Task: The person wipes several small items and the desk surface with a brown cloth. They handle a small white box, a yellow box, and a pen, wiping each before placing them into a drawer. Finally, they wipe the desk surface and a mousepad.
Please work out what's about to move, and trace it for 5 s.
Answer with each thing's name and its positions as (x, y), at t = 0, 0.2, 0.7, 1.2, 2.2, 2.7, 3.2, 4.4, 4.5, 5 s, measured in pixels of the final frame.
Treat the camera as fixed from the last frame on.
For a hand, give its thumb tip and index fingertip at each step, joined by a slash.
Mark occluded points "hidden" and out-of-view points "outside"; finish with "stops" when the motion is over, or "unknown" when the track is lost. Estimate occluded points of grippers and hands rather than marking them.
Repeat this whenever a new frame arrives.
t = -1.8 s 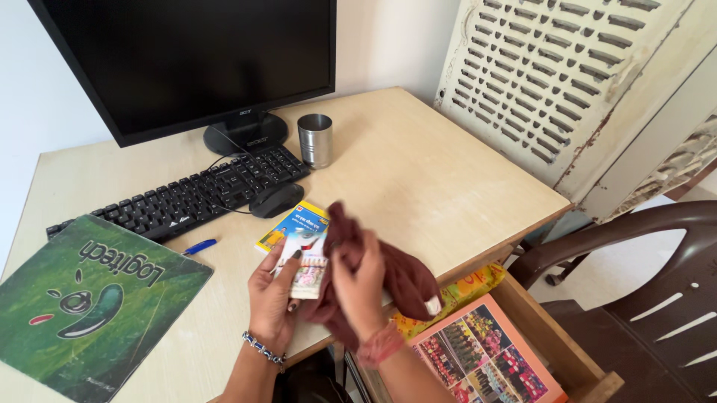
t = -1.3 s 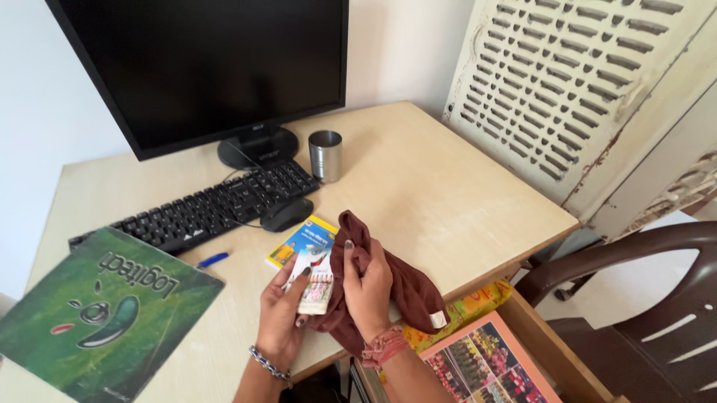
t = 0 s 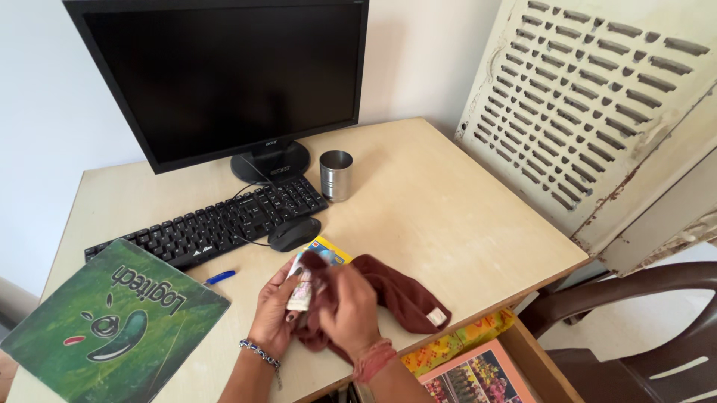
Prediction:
small white colored-pencil box: (301, 284) (304, 286) (300, 268) (299, 268) (304, 287) (310, 293) (311, 295) (303, 285) (295, 278) (295, 289)
brown cloth: (381, 291) (384, 293) (370, 293) (361, 298) (381, 303) (383, 306) (383, 306) (348, 300) (341, 306) (369, 304)
left hand: (298, 274)/(304, 257) (305, 278)/(310, 258) (291, 274)/(297, 259) (289, 286)/(289, 264) (300, 277)/(305, 256) (305, 284)/(311, 262) (306, 287)/(310, 266) (291, 276)/(300, 256) (279, 275)/(288, 254) (287, 271)/(312, 267)
right hand: (325, 297)/(328, 273) (332, 294)/(335, 271) (312, 307)/(315, 285) (302, 319)/(306, 293) (327, 304)/(328, 277) (338, 290)/(349, 276) (344, 289)/(353, 277) (357, 279)/(368, 267) (346, 283)/(360, 265) (312, 307)/(316, 283)

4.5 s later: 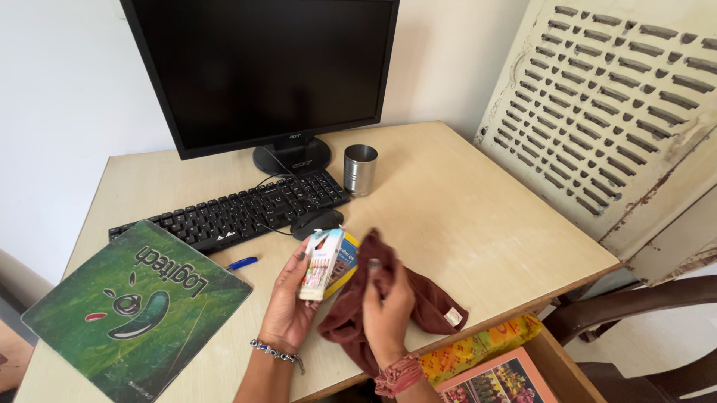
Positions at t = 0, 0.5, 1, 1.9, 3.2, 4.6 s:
small white colored-pencil box: (320, 264) (319, 275) (330, 253) (325, 256) (312, 253) (331, 263)
brown cloth: (367, 293) (399, 289) (399, 291) (398, 285) (388, 285) (412, 291)
left hand: (305, 259)/(313, 240) (313, 257)/(336, 255) (312, 264)/(339, 259) (306, 255)/(330, 244) (284, 256)/(308, 249) (313, 259)/(323, 245)
right hand: (373, 270)/(387, 253) (341, 290)/(346, 266) (340, 277)/(344, 252) (331, 288)/(331, 262) (318, 307)/(313, 278) (365, 266)/(374, 246)

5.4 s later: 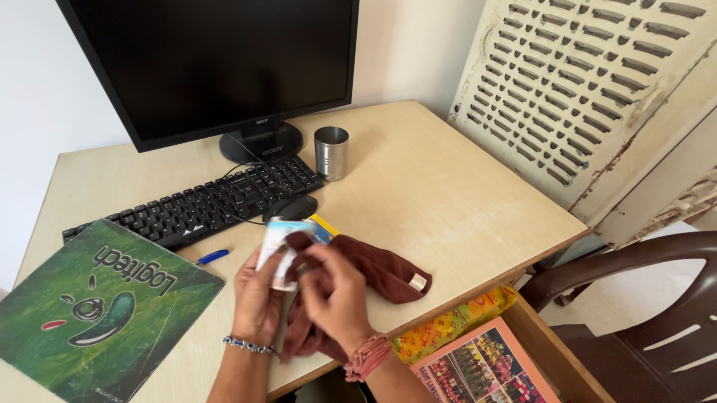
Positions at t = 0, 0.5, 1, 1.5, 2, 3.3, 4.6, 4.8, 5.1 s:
small white colored-pencil box: (280, 250) (281, 249) (295, 257) (306, 261) (307, 260) (266, 260) (256, 250) (251, 254) (250, 248)
brown cloth: (370, 270) (366, 267) (376, 270) (382, 270) (382, 271) (367, 268) (347, 271) stops
left hand: (281, 252)/(283, 239) (280, 251)/(284, 236) (291, 257)/(295, 239) (299, 261)/(301, 241) (302, 260)/(304, 241) (224, 244)/(273, 232) (210, 242)/(283, 240) (207, 250)/(265, 230) (209, 247)/(266, 227)
right hand: (307, 275)/(310, 250) (307, 275)/(307, 251) (326, 262)/(333, 240) (343, 258)/(351, 236) (343, 263)/(349, 239) (305, 264)/(311, 244) (273, 311)/(268, 280) (286, 293)/(282, 261) (278, 302)/(275, 269)

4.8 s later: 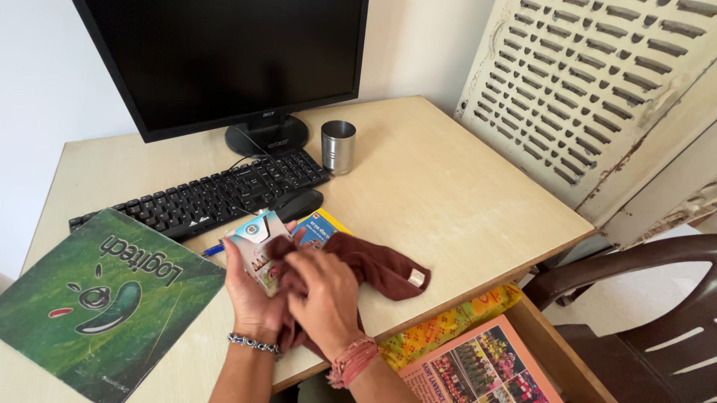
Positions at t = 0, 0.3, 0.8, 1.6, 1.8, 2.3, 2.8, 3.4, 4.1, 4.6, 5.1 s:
small white colored-pencil box: (260, 249) (259, 242) (260, 251) (259, 242) (261, 254) (257, 247) (288, 260) (284, 261) (280, 248) (278, 266) (274, 261)
left hand: (217, 243)/(273, 225) (218, 240)/(275, 222) (216, 243)/(274, 223) (209, 243)/(266, 221) (212, 245)/(257, 222) (243, 240)/(247, 223) (288, 245)/(310, 237) (271, 241)/(295, 228) (257, 245)/(283, 222) (270, 246)/(295, 226) (254, 243)/(281, 216)
right hand: (294, 288)/(291, 256) (286, 297)/(285, 263) (293, 286)/(293, 256) (277, 296)/(272, 268) (311, 265)/(318, 242) (280, 288)/(289, 263) (311, 260)/(322, 239) (309, 264)/(316, 245) (277, 289)/(278, 272) (294, 275)/(299, 255) (306, 268)/(314, 245)

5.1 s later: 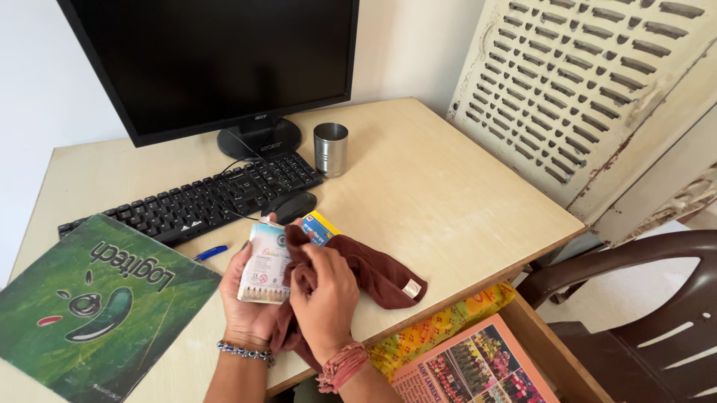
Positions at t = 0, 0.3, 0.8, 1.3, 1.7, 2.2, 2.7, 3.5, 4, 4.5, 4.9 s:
small white colored-pencil box: (267, 263) (249, 259) (249, 256) (259, 251) (279, 264) (284, 266) (280, 267) (289, 251) (289, 256) (284, 260) (281, 266)
left hand: (246, 245)/(273, 218) (223, 248)/(245, 221) (223, 249)/(247, 223) (238, 247)/(261, 226) (266, 246)/(290, 238) (275, 252)/(297, 249) (275, 250)/(297, 250) (265, 247)/(295, 248) (273, 246)/(297, 245) (273, 241)/(296, 241) (269, 244)/(297, 238)
right hand: (298, 269)/(306, 246) (269, 298)/(273, 280) (273, 293)/(276, 272) (275, 291)/(278, 269) (307, 267)/(319, 242) (314, 264)/(324, 239) (306, 265)/(312, 245) (283, 287)/(285, 269) (286, 283)/(290, 267) (293, 278)/(295, 260) (310, 260)/(320, 243)

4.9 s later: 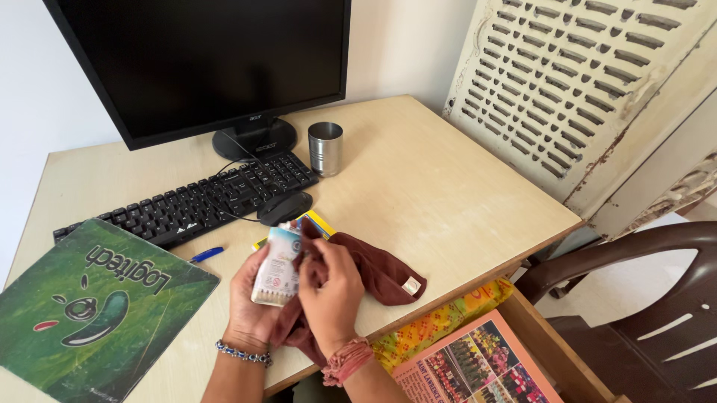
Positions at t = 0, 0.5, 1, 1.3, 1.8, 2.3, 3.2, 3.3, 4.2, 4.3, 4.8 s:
small white colored-pencil box: (278, 265) (250, 261) (243, 261) (267, 251) (254, 255) (270, 262) (271, 264) (280, 264) (296, 260) (296, 265) (293, 237)
brown cloth: (365, 266) (354, 265) (350, 271) (340, 270) (348, 269) (355, 267) (356, 268) (364, 270) (395, 316) (330, 283) (312, 289)
left hand: (265, 244)/(293, 237) (223, 249)/(247, 222) (212, 252)/(232, 223) (242, 245)/(264, 224) (229, 246)/(255, 220) (252, 244)/(276, 219) (257, 241)/(287, 238) (263, 250)/(289, 244) (267, 247)/(307, 228) (273, 236)/(309, 221) (272, 215)/(309, 201)
right hand: (306, 259)/(316, 242) (280, 278)/(288, 257) (271, 290)/(279, 268) (262, 310)/(258, 283) (275, 291)/(277, 265) (299, 271)/(306, 246) (285, 283)/(288, 257) (308, 262)/(317, 238) (302, 303)/(307, 265) (326, 253)/(332, 228) (320, 228)/(329, 205)

